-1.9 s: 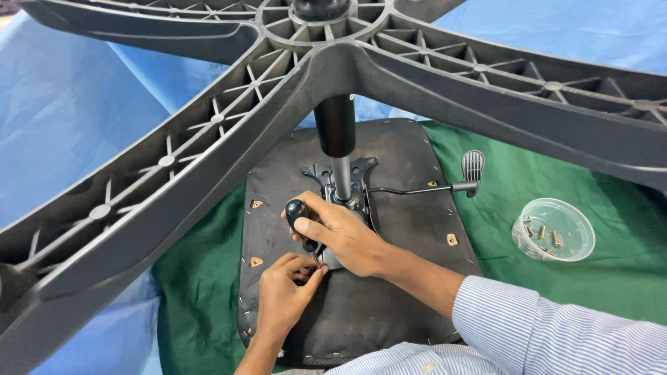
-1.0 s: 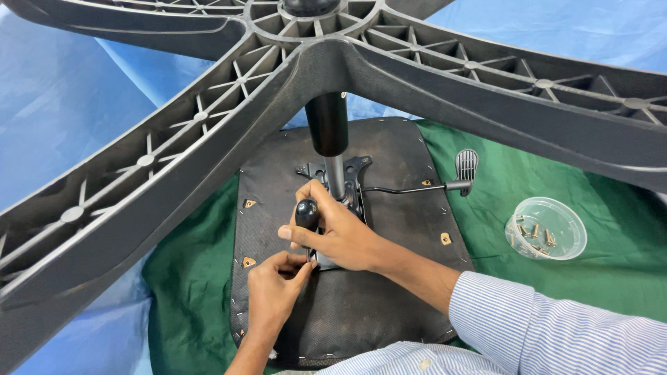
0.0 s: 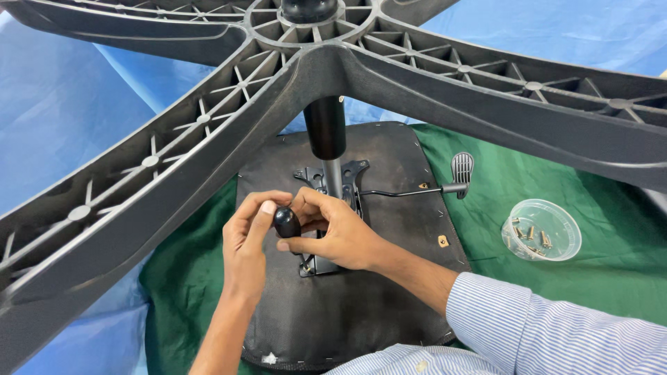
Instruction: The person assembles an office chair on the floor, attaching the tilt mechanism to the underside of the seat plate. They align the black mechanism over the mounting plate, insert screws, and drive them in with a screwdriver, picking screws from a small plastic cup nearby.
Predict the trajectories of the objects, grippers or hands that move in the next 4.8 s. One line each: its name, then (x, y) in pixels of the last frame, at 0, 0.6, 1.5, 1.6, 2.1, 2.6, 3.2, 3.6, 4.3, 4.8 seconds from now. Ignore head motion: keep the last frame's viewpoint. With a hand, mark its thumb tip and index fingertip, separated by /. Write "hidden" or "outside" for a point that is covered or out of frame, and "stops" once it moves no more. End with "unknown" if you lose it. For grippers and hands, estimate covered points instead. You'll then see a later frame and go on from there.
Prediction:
left hand: (274, 208)/(286, 203) (306, 222)/(297, 210) (299, 218)/(296, 198) (290, 221)/(289, 197) (308, 277)/(307, 259) (309, 264)/(301, 255) (301, 264)/(289, 231) (309, 235)/(290, 215) (308, 237)/(286, 215) (306, 226)/(288, 211)
right hand: (283, 249)/(294, 223) (292, 248)/(282, 216) (300, 231)/(276, 221) (299, 222)/(275, 222) (302, 202)/(283, 224) (295, 215)/(287, 215) (286, 226)/(294, 225) (287, 234)/(289, 222) (294, 218)/(279, 231) (289, 220)/(275, 224)

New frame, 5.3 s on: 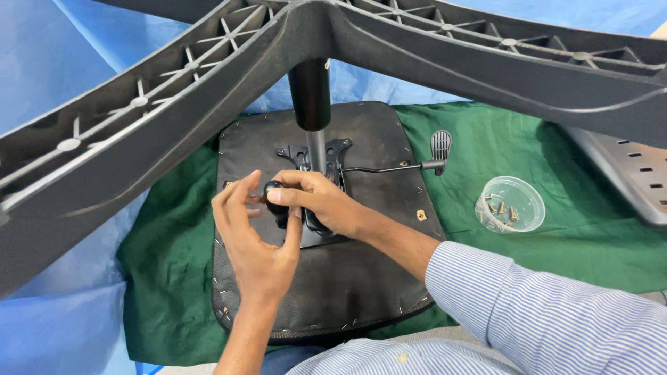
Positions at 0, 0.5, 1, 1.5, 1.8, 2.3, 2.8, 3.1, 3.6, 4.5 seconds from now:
black-handled screwdriver: (277, 202) (289, 203) (286, 205) (286, 211) (287, 212) (291, 199) stops
left hand: (296, 213)/(264, 179) (289, 230)/(293, 224) (290, 225)/(290, 224) (292, 231)/(296, 236) (293, 232)/(299, 234) (298, 235)/(299, 233) (299, 238)/(298, 234) (299, 240)/(297, 233) (312, 234)/(290, 215) (299, 224)/(297, 208)
right hand: (271, 194)/(269, 205) (271, 196)/(281, 189) (277, 199)/(269, 207) (289, 188)/(265, 199) (281, 198)/(268, 201) (282, 187)/(272, 193) (304, 170)/(285, 178) (295, 186)/(289, 187) (289, 197)/(298, 184) (299, 186)/(287, 189)

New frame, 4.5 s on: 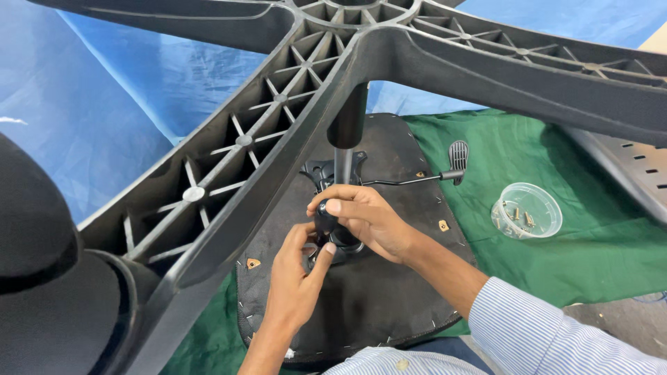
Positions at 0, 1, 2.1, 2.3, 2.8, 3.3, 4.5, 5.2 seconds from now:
black-handled screwdriver: (324, 221) (323, 227) (325, 226) (324, 220) (317, 223) (303, 225) (316, 222) (311, 218)
left hand: (330, 243)/(325, 226) (324, 249)/(317, 224) (324, 267)/(317, 257) (322, 265)/(315, 253) (320, 268)/(309, 252) (319, 267)/(310, 256) (324, 268)/(318, 259) (318, 251)/(307, 228)
right hand: (332, 206)/(316, 208) (328, 219)/(307, 232) (309, 212)/(309, 222) (323, 208)/(306, 214) (300, 217)/(300, 225) (292, 214)/(282, 226) (299, 213)/(303, 210) (309, 200)/(295, 216)

